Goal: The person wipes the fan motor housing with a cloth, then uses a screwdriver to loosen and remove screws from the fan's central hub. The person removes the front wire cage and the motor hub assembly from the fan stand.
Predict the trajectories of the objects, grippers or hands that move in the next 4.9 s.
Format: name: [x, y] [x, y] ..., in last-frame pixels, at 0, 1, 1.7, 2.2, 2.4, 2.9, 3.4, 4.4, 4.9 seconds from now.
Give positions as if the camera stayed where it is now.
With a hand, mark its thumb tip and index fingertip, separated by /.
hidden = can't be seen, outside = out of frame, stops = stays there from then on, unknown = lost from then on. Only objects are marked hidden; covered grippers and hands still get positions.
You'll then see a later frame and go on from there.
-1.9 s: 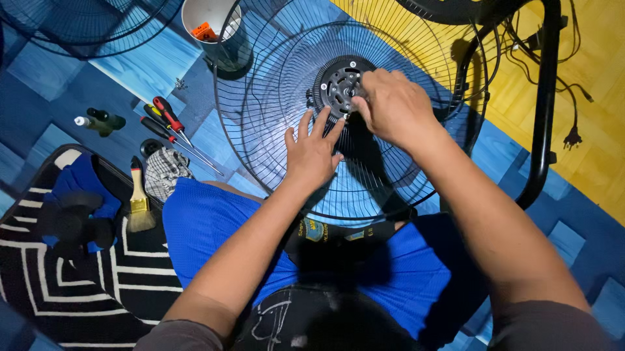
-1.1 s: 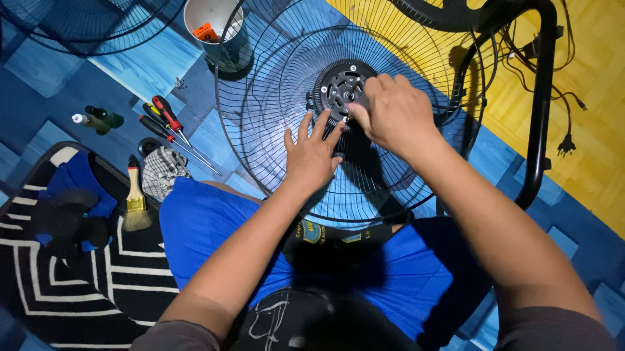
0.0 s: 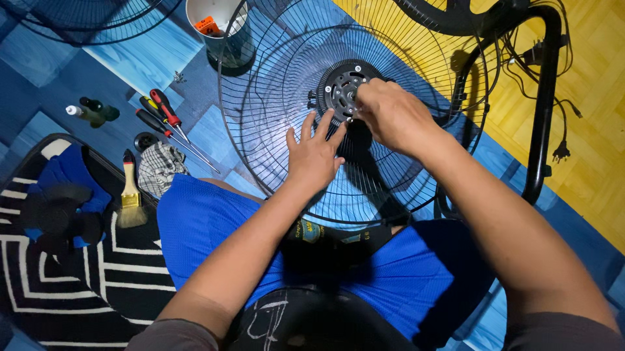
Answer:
left hand: [342, 163]/[344, 124] [342, 163]/[345, 126] [342, 163]/[345, 127] [343, 164]/[345, 129] [343, 164]/[346, 126] [342, 165]/[345, 131] [343, 165]/[346, 126] [346, 158]/[339, 127] [352, 128]/[349, 113]
right hand: [359, 115]/[366, 103] [355, 107]/[361, 98] [356, 114]/[361, 102] [359, 113]/[357, 102] [357, 105]/[381, 101] [354, 117]/[364, 101] [359, 116]/[370, 100] [359, 114]/[356, 101] [359, 119]/[369, 101]

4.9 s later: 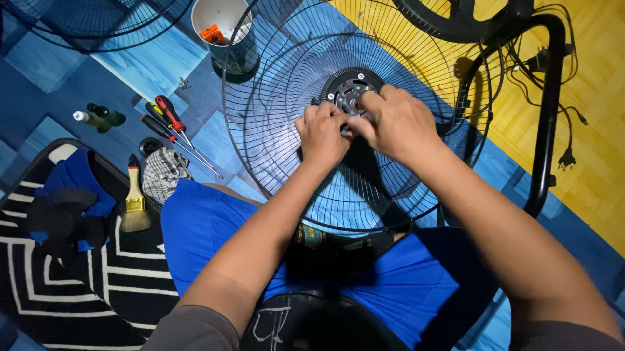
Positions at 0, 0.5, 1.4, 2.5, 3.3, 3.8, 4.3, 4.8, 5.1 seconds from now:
clear and yellow tester screwdriver: [360, 109] [363, 108] [395, 115] [381, 153] [314, 120] [222, 140] [250, 122] [193, 110] [327, 136]
small silver screw: [348, 128] [353, 125] [352, 127] [337, 138] [250, 119] hidden hidden hidden hidden
left hand: [352, 135]/[349, 121] [355, 136]/[351, 121] [356, 134]/[351, 124] [331, 140]/[337, 135] [247, 130]/[252, 121] [210, 114]/[208, 109] [215, 113]/[213, 110] [191, 113]/[195, 110] [221, 141]/[204, 124]
right hand: [359, 126]/[369, 109] [365, 120]/[365, 101] [406, 114]/[413, 107] [374, 164]/[374, 153] [308, 142]/[306, 152] [217, 154]/[212, 166] [249, 133]/[245, 139] [212, 137]/[200, 129] [329, 152]/[330, 138]

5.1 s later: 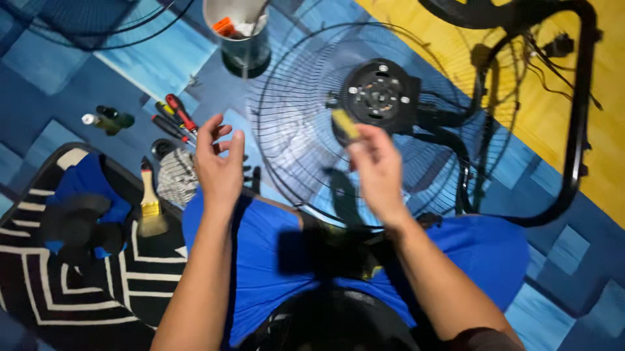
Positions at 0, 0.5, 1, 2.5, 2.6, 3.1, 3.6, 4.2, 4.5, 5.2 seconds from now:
clear and yellow tester screwdriver: [348, 127] [492, 82] [493, 106] [415, 125] [417, 125] [411, 123] [411, 127] [404, 120] stops
black fan with wire cage and stand: [378, 98] [373, 100] [372, 112] [365, 123] [364, 124] [371, 124] stops
left hand: [239, 137]/[220, 120] [266, 150]/[246, 131] [270, 174]/[251, 147] [374, 181]/[362, 143] [374, 182]/[361, 144] [369, 192]/[356, 150] stops
right hand: [350, 144]/[351, 128] [491, 100]/[503, 96] [491, 131]/[492, 127] [419, 123]/[421, 119] [425, 119]/[424, 118] [419, 118]/[420, 114] [410, 128]/[414, 119] [404, 125]/[412, 100] [396, 127]/[403, 99] [397, 122]/[410, 107]

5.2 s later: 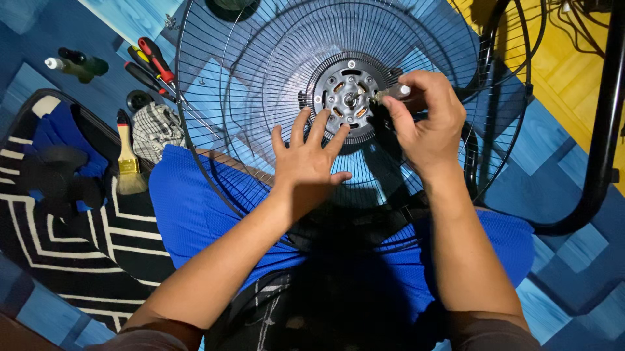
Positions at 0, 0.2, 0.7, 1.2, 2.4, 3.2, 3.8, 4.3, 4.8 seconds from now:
clear and yellow tester screwdriver: [393, 93] [393, 91] [395, 91] [434, 97] [427, 92] [420, 91] [414, 86] [402, 97] [395, 100]
left hand: [350, 178]/[345, 127] [350, 179]/[345, 126] [349, 179]/[345, 127] [348, 178]/[345, 127] [386, 183]/[381, 120] [386, 180]/[381, 120] stops
right hand: [388, 97]/[404, 79] [389, 96]/[405, 78] [391, 95]/[410, 76] [440, 95]/[467, 84] [433, 89]/[458, 78] [415, 87]/[443, 80] [404, 86]/[422, 74] [404, 88]/[440, 89] [392, 93]/[418, 89]

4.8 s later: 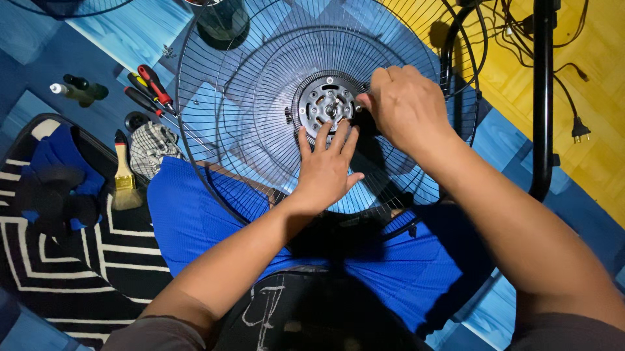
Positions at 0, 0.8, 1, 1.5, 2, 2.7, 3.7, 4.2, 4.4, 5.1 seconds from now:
clear and yellow tester screwdriver: [363, 103] [374, 99] [377, 96] [375, 96] [371, 100] [375, 98] [365, 103] stops
left hand: [362, 178]/[355, 128] [325, 97]/[315, 73] [333, 94]/[319, 59] [331, 144]/[327, 130] [367, 161]/[357, 126] [369, 158]/[359, 121] [368, 155]/[356, 126] [368, 154]/[359, 116] stops
right hand: [361, 98]/[381, 92] [364, 110]/[378, 95] [366, 106]/[379, 94] [366, 105]/[376, 82] [367, 104]/[372, 83] [370, 103]/[389, 87] [366, 108]/[370, 93] [368, 103]/[380, 88] [366, 103]/[378, 92] [368, 104]/[370, 90]

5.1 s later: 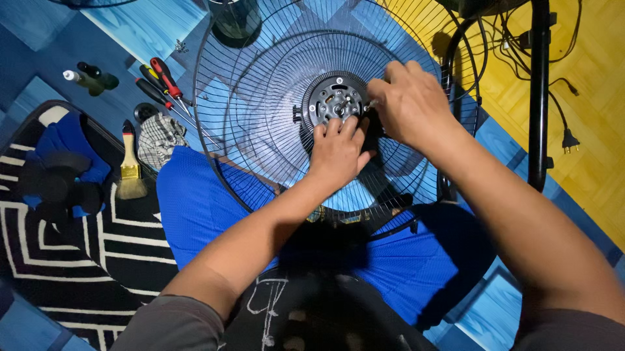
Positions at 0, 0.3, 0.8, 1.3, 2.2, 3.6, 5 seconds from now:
clear and yellow tester screwdriver: [373, 103] [374, 103] [377, 100] [377, 100] [378, 94] [377, 95] [386, 97]
right hand: [376, 106]/[380, 93] [377, 104]/[383, 94] [376, 100]/[392, 94] [376, 102]/[392, 96] [376, 102]/[380, 87] [375, 102]/[383, 82] [391, 109]/[390, 85]

